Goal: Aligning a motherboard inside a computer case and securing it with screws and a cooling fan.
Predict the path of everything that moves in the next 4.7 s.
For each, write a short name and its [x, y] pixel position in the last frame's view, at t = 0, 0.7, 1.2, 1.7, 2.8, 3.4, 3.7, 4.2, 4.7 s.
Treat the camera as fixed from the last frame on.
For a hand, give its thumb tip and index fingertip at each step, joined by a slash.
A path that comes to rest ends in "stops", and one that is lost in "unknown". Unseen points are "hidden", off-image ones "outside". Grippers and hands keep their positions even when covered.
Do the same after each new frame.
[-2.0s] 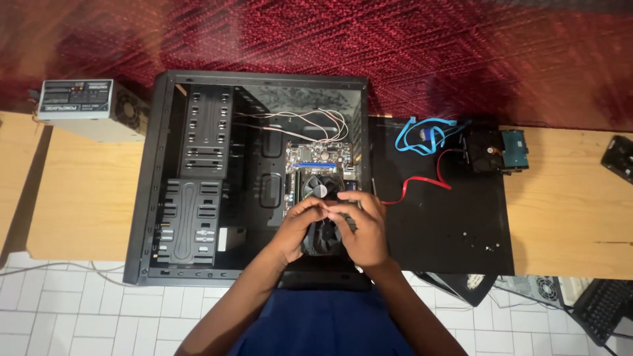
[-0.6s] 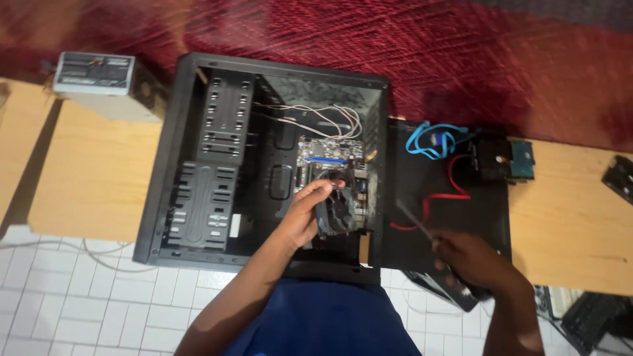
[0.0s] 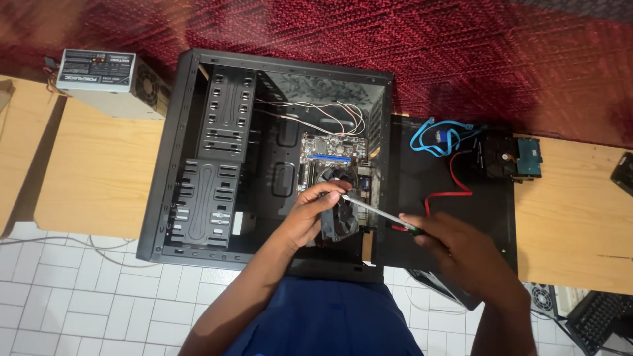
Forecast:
screwdriver with black and green handle: [401, 222] [418, 233] [422, 227] [420, 218] [424, 220] [426, 223] [426, 226] [431, 223] [413, 226]
small silver screw: [342, 196] [353, 201] [354, 205] [352, 199] [353, 201] [356, 200] [354, 200] [367, 185] [344, 195]
left hand: [337, 197]/[342, 193] [348, 203]/[352, 198] [349, 204]/[353, 202] [348, 200]/[350, 198] [349, 201]/[352, 199] [350, 203]/[355, 197] [350, 202]/[355, 199] [332, 187]/[337, 192] [335, 192]/[340, 195]
right hand: [420, 240]/[402, 217] [426, 257]/[419, 226] [431, 241]/[421, 221] [430, 236]/[427, 213] [428, 243]/[424, 220] [428, 245]/[426, 223] [426, 247]/[423, 225] [432, 262]/[430, 232] [418, 265]/[412, 238]

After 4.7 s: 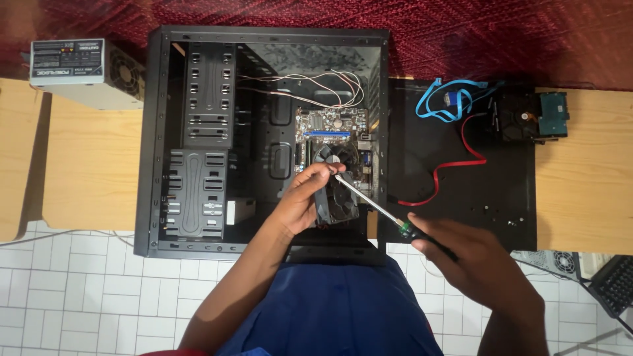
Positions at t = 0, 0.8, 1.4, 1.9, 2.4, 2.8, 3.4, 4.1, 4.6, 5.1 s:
black square cooling fan: [336, 200] [335, 203] [330, 204] [334, 205] [336, 193] [339, 192] [359, 172] [394, 159] [389, 157] [382, 161]
screwdriver with black and green handle: [397, 221] [398, 224] [403, 225] [397, 220] [418, 211] [449, 207] [469, 202] [446, 203] [435, 186] [434, 189]
small silver screw: [336, 176] [338, 179] [344, 181] [346, 179] [397, 165] [443, 150] [467, 150] [412, 162] [395, 152] [396, 155]
left hand: [327, 173]/[333, 176] [332, 178]/[338, 175] [339, 180]/[344, 179] [344, 180]/[348, 176] [321, 177]/[338, 151] [323, 166]/[348, 160] [364, 172]/[355, 154] [387, 151]/[390, 147] [381, 151]/[387, 151] [366, 159]/[379, 163]
right hand: [419, 248]/[412, 219] [423, 248]/[409, 221] [426, 249]/[415, 221] [421, 240]/[409, 219] [429, 230]/[424, 208] [455, 228]/[454, 206] [475, 217]/[473, 202] [457, 216]/[452, 201] [447, 198]/[440, 184] [447, 201]/[439, 187]

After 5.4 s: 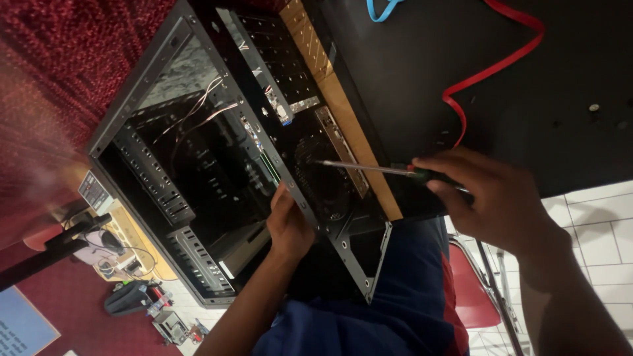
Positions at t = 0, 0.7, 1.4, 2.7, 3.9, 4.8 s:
black square cooling fan: [318, 180] [315, 184] [299, 198] [316, 193] [307, 191] [305, 194]
screwdriver with black and green handle: [407, 172] [390, 168] [387, 143] [394, 125] [377, 135] [377, 147]
small silver screw: [320, 162] [301, 163] [304, 164] hidden hidden hidden
left hand: [293, 190]/[308, 185] [287, 192]/[309, 174] [293, 195]/[303, 168] [301, 196]/[306, 160] [302, 203]/[299, 163] [302, 203]/[299, 163]
right hand: [431, 182]/[417, 162] [416, 172]/[399, 161] [428, 166]/[397, 128] [424, 143]/[414, 112] [400, 140]/[407, 142] [394, 160]/[406, 151]

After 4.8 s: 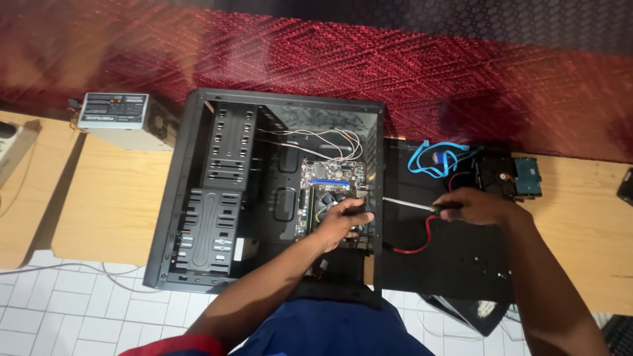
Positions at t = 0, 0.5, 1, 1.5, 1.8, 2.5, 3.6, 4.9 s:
right hand: [440, 216]/[441, 217] [441, 216]/[437, 190] [445, 205]/[437, 204] [446, 214]/[441, 193] [447, 196]/[441, 201] [446, 205]/[440, 200] [438, 193]/[438, 201] [447, 214]/[439, 166]

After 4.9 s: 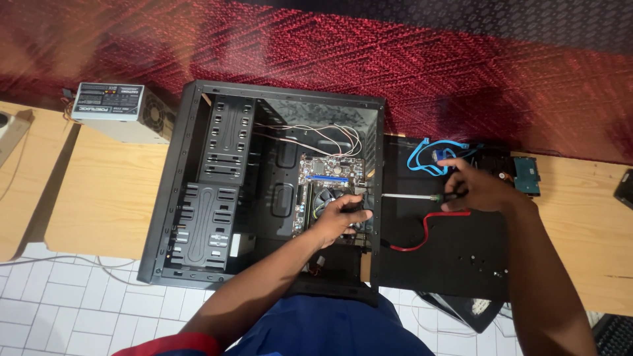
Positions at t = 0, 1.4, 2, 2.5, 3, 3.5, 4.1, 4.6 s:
right hand: [445, 211]/[438, 163] [451, 216]/[438, 181] [445, 223]/[432, 189] [447, 200]/[437, 192] [451, 222]/[434, 191] [448, 194]/[436, 193] [444, 202]/[439, 185] [448, 220]/[437, 177]

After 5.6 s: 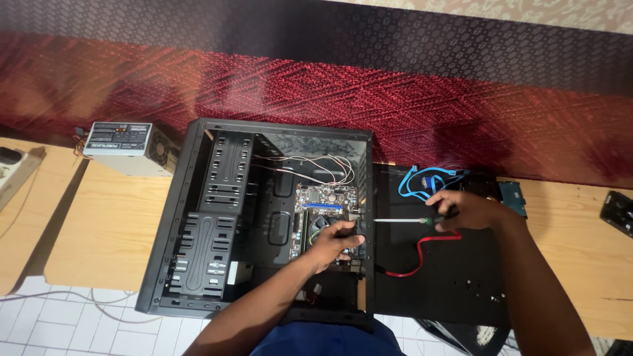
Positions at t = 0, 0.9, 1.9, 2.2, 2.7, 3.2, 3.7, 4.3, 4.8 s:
right hand: [439, 230]/[429, 204] [438, 220]/[431, 208] [438, 218]/[431, 212] [445, 242]/[431, 213] [440, 219]/[435, 216] [448, 234]/[437, 211] [444, 233]/[435, 214] [442, 226]/[438, 223] [445, 215]/[438, 216]

